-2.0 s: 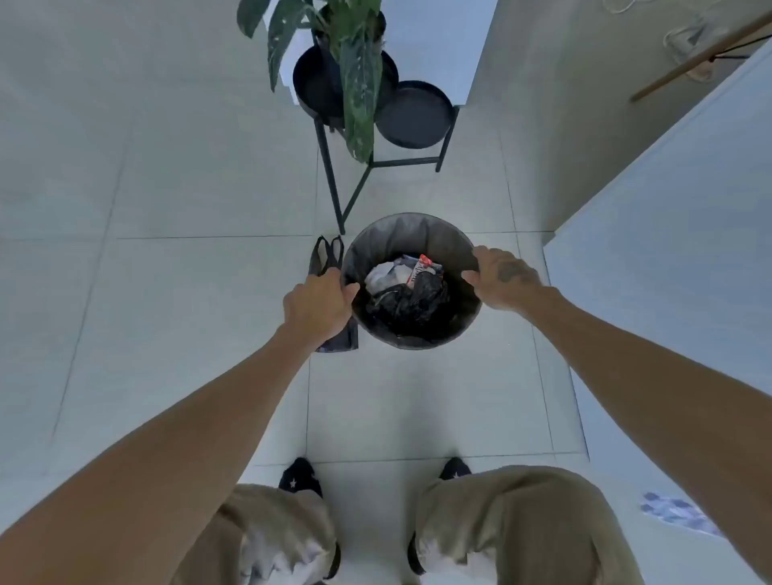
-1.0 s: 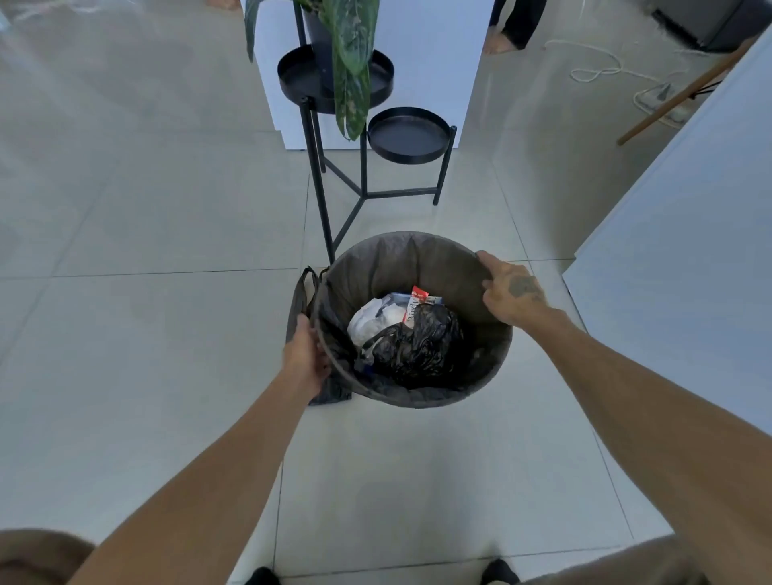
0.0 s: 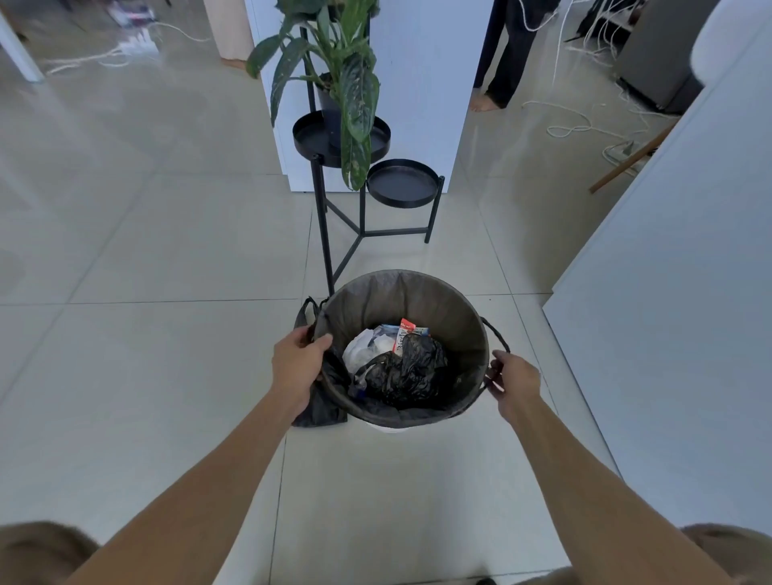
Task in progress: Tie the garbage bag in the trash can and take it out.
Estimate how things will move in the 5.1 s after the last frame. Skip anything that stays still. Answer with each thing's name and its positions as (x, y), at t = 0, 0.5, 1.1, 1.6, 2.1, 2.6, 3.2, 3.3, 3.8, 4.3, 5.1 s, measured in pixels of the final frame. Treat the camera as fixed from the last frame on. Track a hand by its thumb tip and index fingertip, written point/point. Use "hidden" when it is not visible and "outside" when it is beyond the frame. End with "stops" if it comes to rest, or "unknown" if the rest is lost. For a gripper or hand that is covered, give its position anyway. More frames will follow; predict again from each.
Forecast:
filled black garbage bag: (402, 352) (405, 393) (392, 413) (390, 426) (394, 442) (390, 445) (408, 448) (405, 447) (402, 457) (404, 460) (396, 468)
left hand: (331, 334)/(331, 332) (322, 393)/(326, 389) (302, 351)/(307, 354) (300, 360)/(305, 370) (353, 351)/(341, 278) (316, 314)/(312, 332) (402, 311)/(404, 225) (400, 318)/(408, 228) (388, 300)/(406, 247) (396, 327)/(420, 286) (377, 364)/(412, 371)
right hand: (493, 361)/(491, 360) (480, 358)/(482, 363) (478, 364)/(465, 354) (476, 347)/(465, 330) (479, 344)/(479, 311) (498, 337)/(517, 347) (473, 318)/(476, 263) (470, 314)/(473, 258) (460, 305)/(472, 276) (450, 336)/(450, 322) (450, 326)/(479, 356)

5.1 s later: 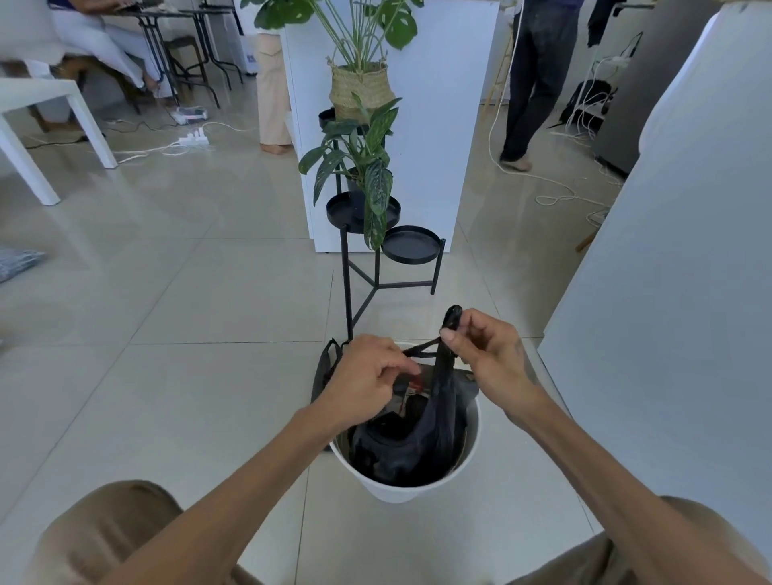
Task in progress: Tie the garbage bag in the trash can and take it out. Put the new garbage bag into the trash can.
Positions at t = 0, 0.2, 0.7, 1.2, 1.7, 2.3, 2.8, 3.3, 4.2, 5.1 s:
filled black garbage bag: (405, 432) (410, 429) (402, 433) (402, 429) (400, 420) (401, 409) (393, 414) (499, 385) (556, 510) (539, 499)
left hand: (392, 365)/(416, 369) (387, 361)/(404, 347) (425, 395)/(412, 385) (379, 377)/(383, 387) (356, 356)/(360, 363) (294, 335)/(286, 343) (343, 344)/(326, 361) (483, 349)/(463, 353) (529, 501)/(535, 479) (325, 365)/(334, 368)
right hand: (439, 332)/(457, 349) (441, 335)/(447, 329) (427, 378)/(428, 390) (453, 381)/(449, 387) (489, 338)/(484, 350) (522, 342)/(530, 354) (453, 354)/(470, 335) (581, 333)/(586, 340) (625, 499)/(619, 495) (440, 375)/(439, 353)

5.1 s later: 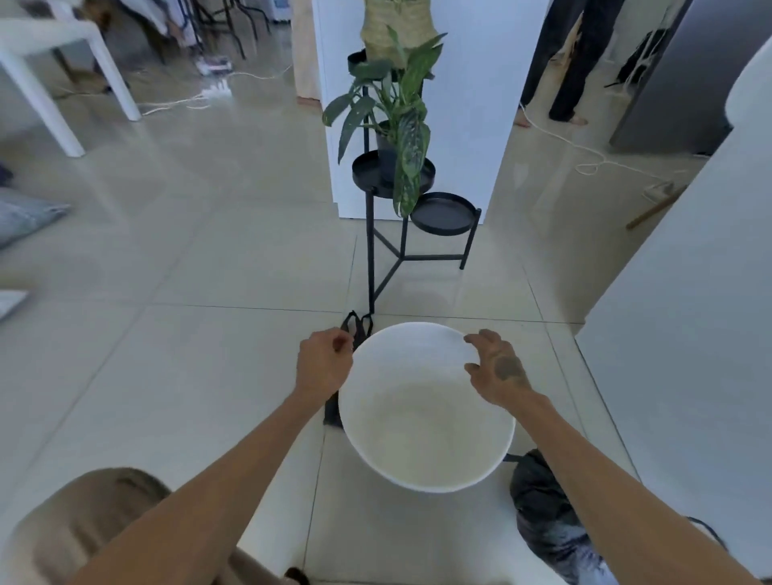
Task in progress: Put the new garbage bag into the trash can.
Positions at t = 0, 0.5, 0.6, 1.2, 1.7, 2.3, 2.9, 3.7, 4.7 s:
empty black garbage bag: (333, 404) (344, 353) (345, 359) (330, 360) (350, 295) (437, 346) (405, 344) (377, 380) (443, 352)
left hand: (344, 344)/(354, 347) (338, 397)/(332, 400) (339, 403)/(330, 408) (314, 393)/(313, 390) (331, 355)/(331, 320) (397, 340)/(367, 318) (404, 339)/(407, 346) (356, 344)/(366, 330) (414, 357)/(380, 285)
right hand: (470, 363)/(470, 338) (468, 345)/(461, 325) (467, 345)/(460, 326) (467, 359)/(460, 335) (426, 325)/(448, 308) (441, 362)/(443, 340) (409, 372)/(402, 356) (422, 448)/(445, 442) (452, 374)/(456, 365)

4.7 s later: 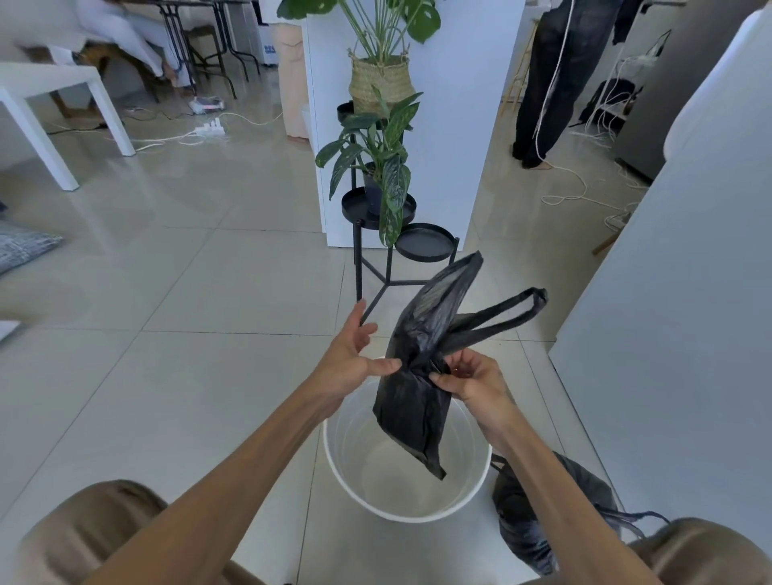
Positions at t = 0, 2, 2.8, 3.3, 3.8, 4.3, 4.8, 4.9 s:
empty black garbage bag: (425, 362) (418, 402) (412, 410) (413, 404) (409, 406) (398, 415) (413, 421) (398, 432)
left hand: (400, 366)/(369, 305) (390, 378)/(402, 371) (328, 398)/(336, 366) (314, 425)/(321, 369) (345, 399)/(324, 385) (369, 390)/(389, 377) (387, 382)/(356, 377) (396, 384)/(354, 376)
right hand: (432, 381)/(436, 374) (474, 391)/(462, 391) (512, 418)/(483, 404) (509, 392)/(533, 379) (512, 424)/(485, 371) (509, 421)/(465, 374) (505, 354)/(499, 345) (460, 350)/(476, 342)

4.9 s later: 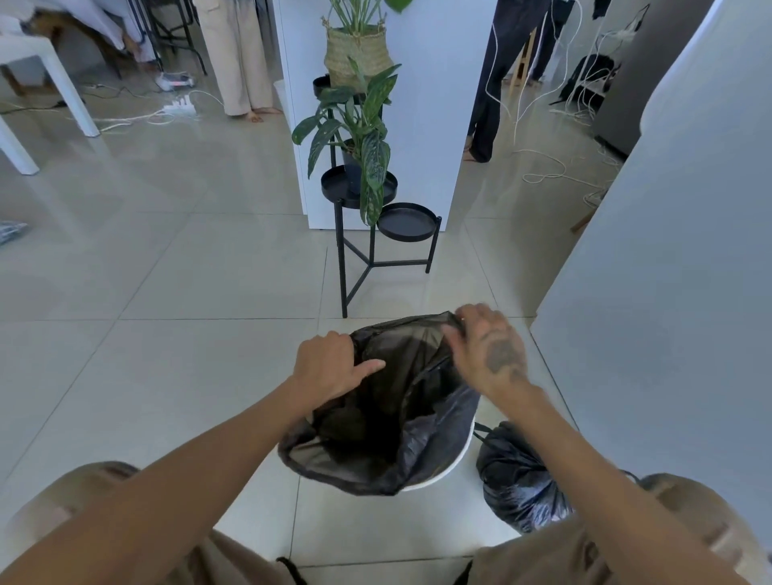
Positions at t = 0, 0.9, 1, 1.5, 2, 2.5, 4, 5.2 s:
empty black garbage bag: (384, 406) (384, 409) (389, 408) (388, 405) (399, 397) (398, 408) (397, 391) (390, 411)
left hand: (381, 360)/(339, 355) (339, 380)/(349, 343) (364, 385)/(369, 353) (319, 393)/(346, 362) (311, 344)/(294, 324) (327, 335)/(318, 290) (340, 371)/(335, 355) (328, 464)/(320, 464)
right hand: (442, 325)/(458, 316) (422, 389)/(431, 365) (395, 416)/(416, 373) (471, 415)/(460, 365) (513, 362)/(499, 334) (478, 332)/(481, 305) (448, 373)/(446, 375) (462, 472)/(459, 469)

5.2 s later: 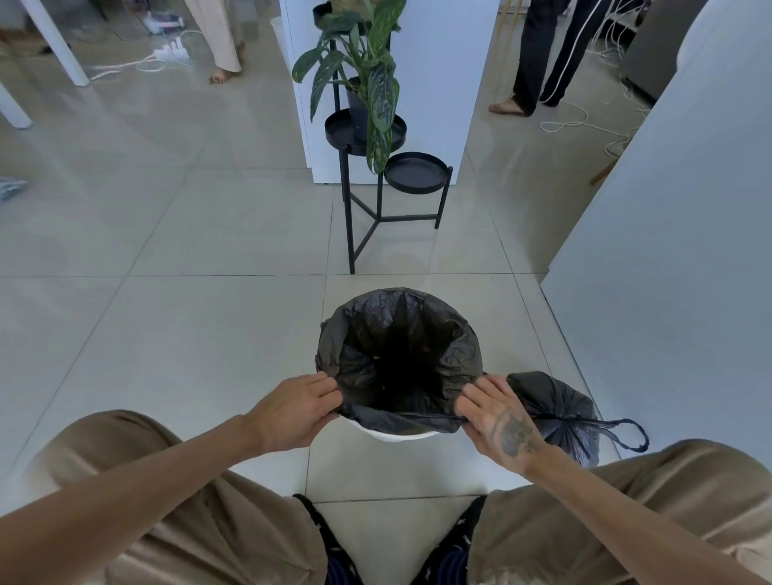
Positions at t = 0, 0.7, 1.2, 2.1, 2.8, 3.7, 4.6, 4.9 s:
left hand: (339, 409)/(332, 410) (360, 399)/(331, 438) (365, 400)/(343, 439) (305, 316)/(341, 325) (299, 319)/(342, 334) (334, 332)/(322, 335) (423, 368)/(429, 362) (382, 387)/(392, 343)
right hand: (470, 418)/(467, 416) (450, 450)/(453, 436) (432, 423)/(435, 424) (470, 337)/(489, 330) (469, 341)/(473, 340) (466, 329)/(486, 323) (418, 348)/(414, 335) (425, 412)/(423, 378)

